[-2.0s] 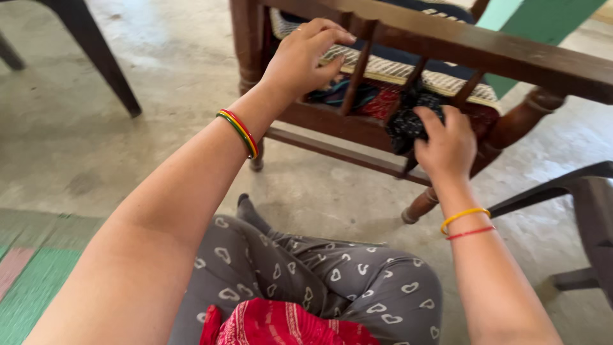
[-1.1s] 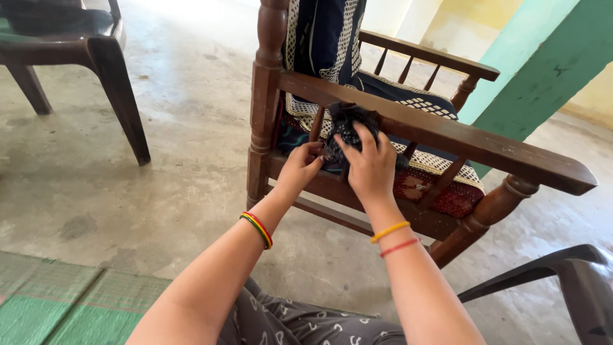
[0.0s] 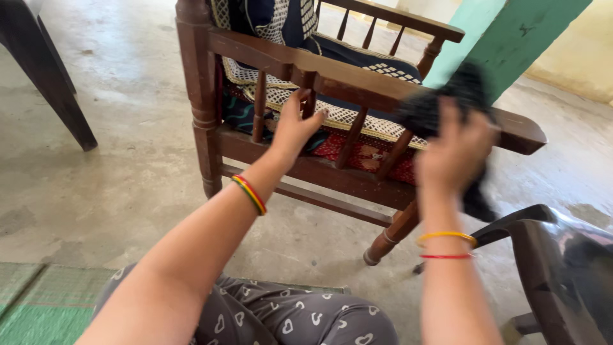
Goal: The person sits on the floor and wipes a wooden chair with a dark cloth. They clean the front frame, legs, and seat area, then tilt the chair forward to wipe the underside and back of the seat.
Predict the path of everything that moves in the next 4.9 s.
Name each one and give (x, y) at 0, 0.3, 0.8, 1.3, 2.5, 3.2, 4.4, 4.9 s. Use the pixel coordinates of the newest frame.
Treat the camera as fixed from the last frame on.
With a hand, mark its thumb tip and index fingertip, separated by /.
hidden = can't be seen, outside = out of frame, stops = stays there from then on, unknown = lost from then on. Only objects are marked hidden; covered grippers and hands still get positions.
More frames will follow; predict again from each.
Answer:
dark patterned cloth: (458, 110) (330, 75) (467, 130) (267, 75) (270, 128) (253, 129) (251, 167) (247, 206)
left hand: (322, 112)/(304, 89) (301, 103)/(300, 100) (276, 102)/(276, 86) (232, 96)/(232, 90) (218, 154)/(213, 138) (218, 159)/(212, 142) (227, 170)/(219, 149) (232, 181)/(232, 173)
right hand: (450, 140)/(449, 100) (334, 111)/(324, 69) (459, 143)/(467, 124) (254, 72)/(235, 41) (282, 123)/(259, 111) (276, 118)/(252, 101) (269, 185)/(246, 166) (267, 199)/(274, 188)

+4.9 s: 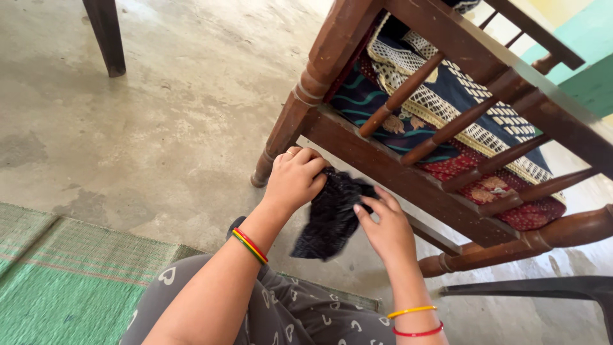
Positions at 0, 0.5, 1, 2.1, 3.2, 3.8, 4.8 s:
dark patterned cloth: (332, 211) (321, 211) (321, 177) (312, 179) (304, 173) (330, 195) (341, 194)
left hand: (323, 178)/(326, 168) (324, 166)/(322, 160) (317, 159)/(316, 151) (301, 136)/(289, 116) (293, 131)/(281, 115) (289, 137)/(283, 128) (304, 147)/(300, 140)
right hand: (356, 208)/(363, 196) (347, 184)/(344, 172) (329, 148)/(342, 120) (315, 130)/(324, 112) (308, 134)/(323, 104) (336, 161)/(352, 134) (354, 153)/(366, 143)

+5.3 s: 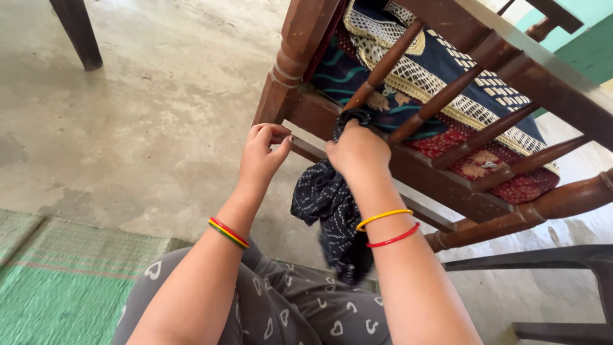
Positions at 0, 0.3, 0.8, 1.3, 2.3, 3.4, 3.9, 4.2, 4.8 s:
dark patterned cloth: (330, 199) (328, 192) (314, 178) (317, 186) (318, 183) (361, 197) (336, 189) (373, 223) (387, 214)
left hand: (290, 137)/(286, 132) (288, 137)/(285, 133) (289, 136)/(287, 133) (286, 138)/(283, 135) (295, 141)/(290, 136) (307, 148)/(300, 141) (310, 148)/(303, 141) stops
right hand: (333, 142)/(353, 127) (329, 166)/(342, 135) (324, 140)/(340, 112) (321, 131)/(339, 101) (322, 130)/(339, 100) (369, 158)/(384, 131) (357, 161)/(385, 129) (387, 184)/(416, 153) (397, 177)/(433, 155)

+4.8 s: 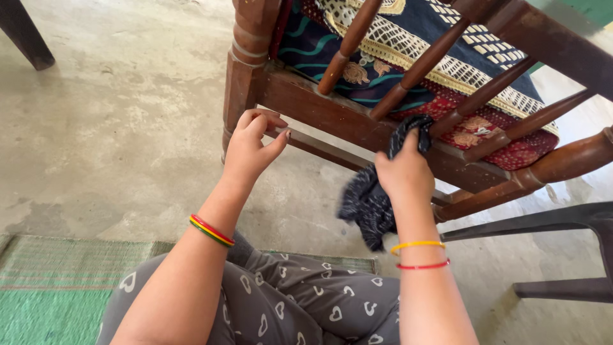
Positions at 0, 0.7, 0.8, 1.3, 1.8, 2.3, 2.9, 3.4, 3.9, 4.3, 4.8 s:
dark patterned cloth: (374, 194) (374, 191) (370, 195) (349, 190) (353, 191) (371, 196) (371, 192) (375, 197) (358, 221) (346, 213) (329, 187)
left hand: (287, 134)/(280, 128) (288, 138)/(282, 132) (289, 138)/(282, 132) (291, 139)/(285, 132) (294, 145)/(288, 138) (293, 142)/(287, 134) (285, 135)/(280, 131) (285, 134)/(280, 129) (306, 154)/(301, 125) (332, 203)/(341, 179) (335, 195)/(348, 184)
right hand: (381, 154)/(417, 126) (386, 151)/(417, 124) (384, 168)/(418, 138) (361, 152)/(393, 121) (368, 156)/(395, 128) (394, 164)/(420, 136) (381, 157)/(420, 121) (385, 164)/(420, 128) (360, 196)/(375, 173) (348, 192)/(361, 163) (319, 178)/(343, 146)

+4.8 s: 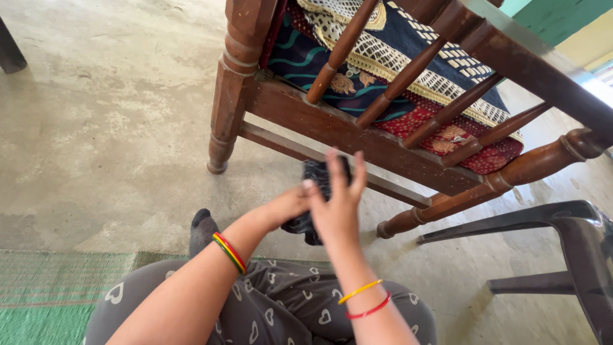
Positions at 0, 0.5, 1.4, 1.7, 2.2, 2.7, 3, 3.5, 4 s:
dark patterned cloth: (319, 194) (372, 150) (309, 130) (390, 164) (324, 131) (327, 170) (267, 121) (376, 186) (265, 168)
left hand: (324, 202)/(337, 190) (288, 141)/(291, 126) (208, 110)/(213, 106) (237, 112)/(241, 109) (250, 120)/(253, 118) (247, 118)/(251, 115) (236, 114)/(241, 112) (247, 118)/(252, 117) (249, 120)/(251, 118)
right hand: (309, 185)/(332, 153) (369, 131)/(386, 121) (281, 126)/(258, 107) (373, 166)/(375, 145) (319, 125)/(328, 94) (330, 161)/(316, 145) (252, 124)/(238, 112) (385, 186)/(372, 171) (253, 137)/(253, 123)

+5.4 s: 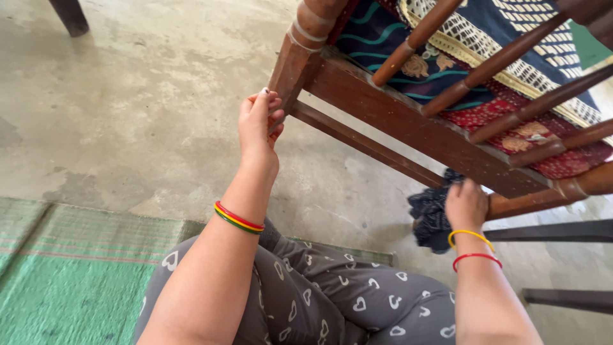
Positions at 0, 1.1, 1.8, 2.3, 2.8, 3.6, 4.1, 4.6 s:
dark patterned cloth: (434, 213) (400, 184) (307, 46) outside (267, 116) (265, 103) (301, 104) (299, 22)
left hand: (266, 92)/(271, 95) (237, 84)/(244, 87) (205, 77)/(213, 79) (207, 76)/(214, 77) (205, 76)/(208, 74) (230, 75)/(230, 76) (245, 80)/(241, 79) (234, 94)/(229, 84)
right hand: (452, 181)/(458, 181) (385, 179)/(371, 164) (278, 76)/(268, 50) outside (263, 127)/(268, 130) (264, 103)/(263, 96) (269, 125)/(265, 112) (291, 60)/(284, 52)

